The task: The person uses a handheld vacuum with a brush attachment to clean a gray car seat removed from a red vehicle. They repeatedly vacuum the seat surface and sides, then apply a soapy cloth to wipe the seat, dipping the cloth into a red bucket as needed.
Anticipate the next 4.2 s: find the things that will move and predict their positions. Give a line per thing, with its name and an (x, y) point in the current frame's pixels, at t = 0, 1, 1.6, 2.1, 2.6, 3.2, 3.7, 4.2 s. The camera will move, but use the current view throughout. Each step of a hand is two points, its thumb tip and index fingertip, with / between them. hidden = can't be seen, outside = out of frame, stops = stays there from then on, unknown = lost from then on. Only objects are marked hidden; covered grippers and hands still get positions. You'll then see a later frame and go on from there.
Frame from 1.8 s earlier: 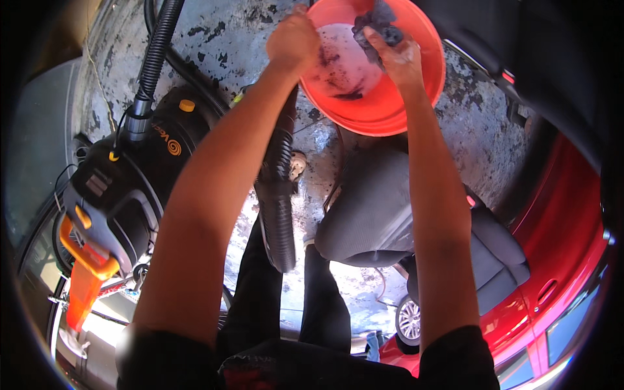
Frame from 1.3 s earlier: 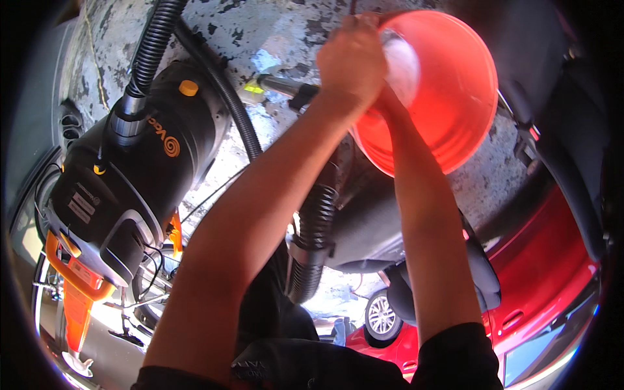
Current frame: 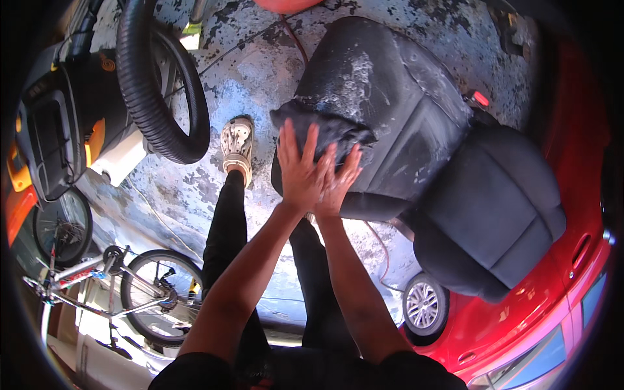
dark gray cleaning cloth: (324, 129) (366, 26) (288, 163) (338, 179) (382, 194) (369, 191) (399, 195) (413, 114)
left hand: (332, 146)/(316, 117) (362, 13)/(347, 15) (271, 183)/(277, 173) (400, 69)/(399, 51) (348, 155)/(348, 127) (352, 97)/(353, 63) (351, 102)/(354, 68) (353, 105)/(354, 71)
right hand: (316, 160)/(338, 137) (341, 28)/(350, 10) (278, 192)/(273, 175) (387, 79)/(398, 59) (363, 201)/(385, 196) (343, 195)/(352, 192) (390, 196)/(398, 196) (384, 112)/(399, 112)

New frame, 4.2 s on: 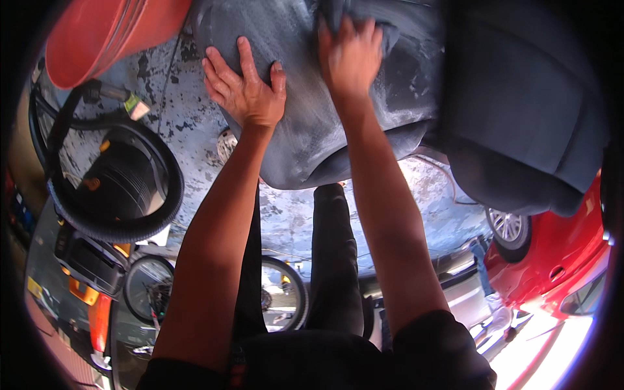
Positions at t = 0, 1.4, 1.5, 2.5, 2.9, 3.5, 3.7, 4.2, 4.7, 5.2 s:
dark gray cleaning cloth: (359, 24) (398, 135) (402, 134) (404, 145) (363, 161) (320, 175) (418, 137) (415, 147) (407, 145) (413, 166)
left hand: (279, 65)/(246, 39) (279, 29)/outside (280, 30)/outside (288, 28)/outside (283, 26)/outside (286, 23)/outside (285, 20)/outside (281, 19)/outside outside (356, 152)/(373, 125)
right hand: (323, 45)/(342, 33) (403, 129)/(420, 122) (404, 131)/(420, 121) (409, 139)/(410, 130) (344, 163)/(347, 147) (302, 177)/(317, 161) (403, 146)/(422, 132) (407, 161)/(419, 148) (390, 155)/(412, 156) (413, 173)/(417, 169)

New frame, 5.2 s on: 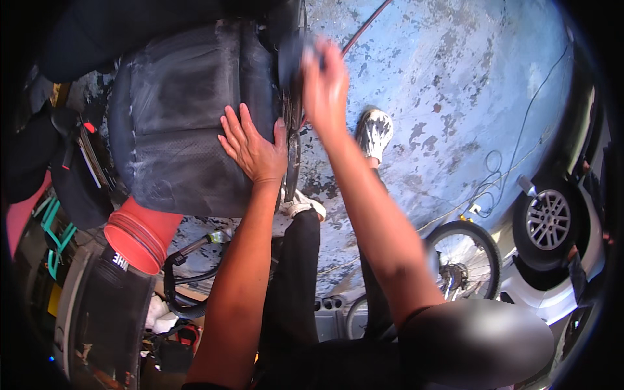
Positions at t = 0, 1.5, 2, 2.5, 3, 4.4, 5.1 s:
dark gray cleaning cloth: (297, 58) (303, 149) (322, 118) (299, 91) (294, 155) (262, 58) (273, 129)
left hand: (282, 119)/(246, 101) (278, 125)/(248, 106) (287, 88)/(253, 81) (264, 87)/(248, 87) (264, 85)/(246, 86) (208, 157)/(181, 145) (212, 155)/(185, 142)
right hand: (309, 61)/(314, 47) (305, 146)/(305, 130) (322, 112)/(332, 87) (282, 101)/(287, 73) (287, 165)/(288, 138) (267, 71)/(268, 60) (273, 127)/(276, 115)

